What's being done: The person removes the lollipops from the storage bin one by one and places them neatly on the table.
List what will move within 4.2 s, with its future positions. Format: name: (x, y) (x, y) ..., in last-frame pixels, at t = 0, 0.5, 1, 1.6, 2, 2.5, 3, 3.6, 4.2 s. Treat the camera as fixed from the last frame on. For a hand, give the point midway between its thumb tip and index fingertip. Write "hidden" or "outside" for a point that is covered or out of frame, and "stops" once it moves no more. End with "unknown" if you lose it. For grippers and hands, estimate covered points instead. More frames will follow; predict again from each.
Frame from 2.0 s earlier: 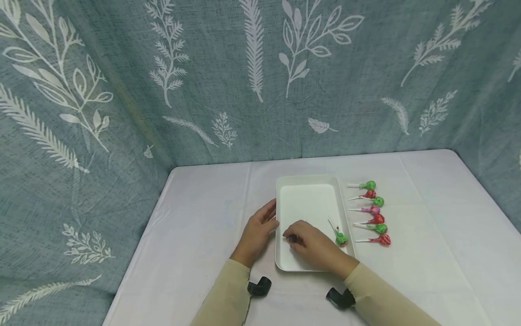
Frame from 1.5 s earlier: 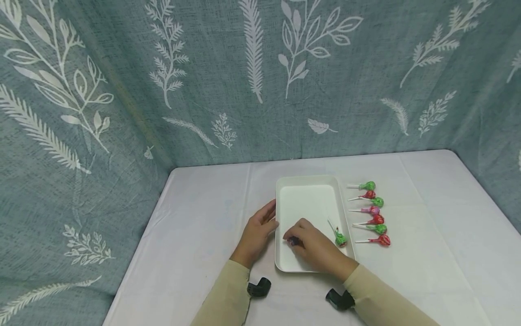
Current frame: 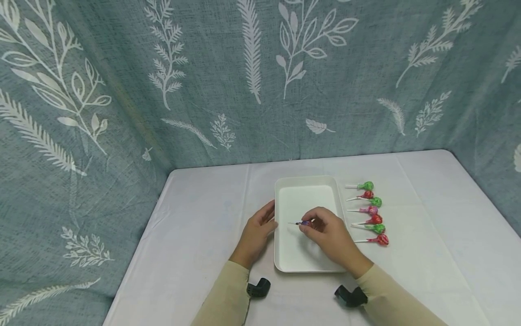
purple lollipop: (305, 223) (314, 221) (327, 223) (348, 224) (358, 223) (376, 227) (387, 238) (384, 246) (382, 251)
right hand: (290, 222) (299, 221) (314, 221) (334, 222) (346, 221) (363, 222) (373, 233) (371, 241) (371, 241)

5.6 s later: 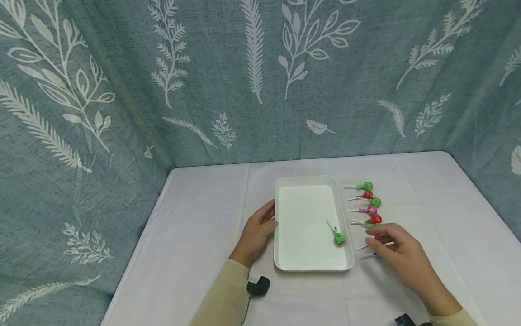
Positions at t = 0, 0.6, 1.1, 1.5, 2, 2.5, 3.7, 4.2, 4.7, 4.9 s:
green lollipop: (338, 237) (338, 237) hidden hidden hidden hidden (317, 244) (310, 242) (311, 238) (312, 236)
right hand: (352, 233) (320, 233) (305, 229) (301, 225) (294, 228) (305, 218) (305, 245) (297, 240) (298, 238) (299, 234)

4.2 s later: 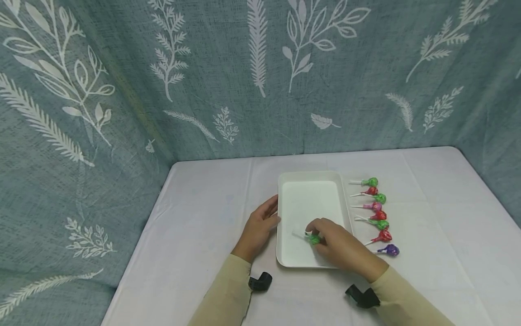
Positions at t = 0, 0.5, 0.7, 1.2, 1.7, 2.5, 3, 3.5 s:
green lollipop: (313, 239) (314, 236) (316, 233) (321, 232) (337, 231) (379, 232) (395, 254) (393, 264)
right hand: (300, 237) (301, 235) (302, 231) (308, 231) (323, 230) (364, 227) (380, 250) (380, 259)

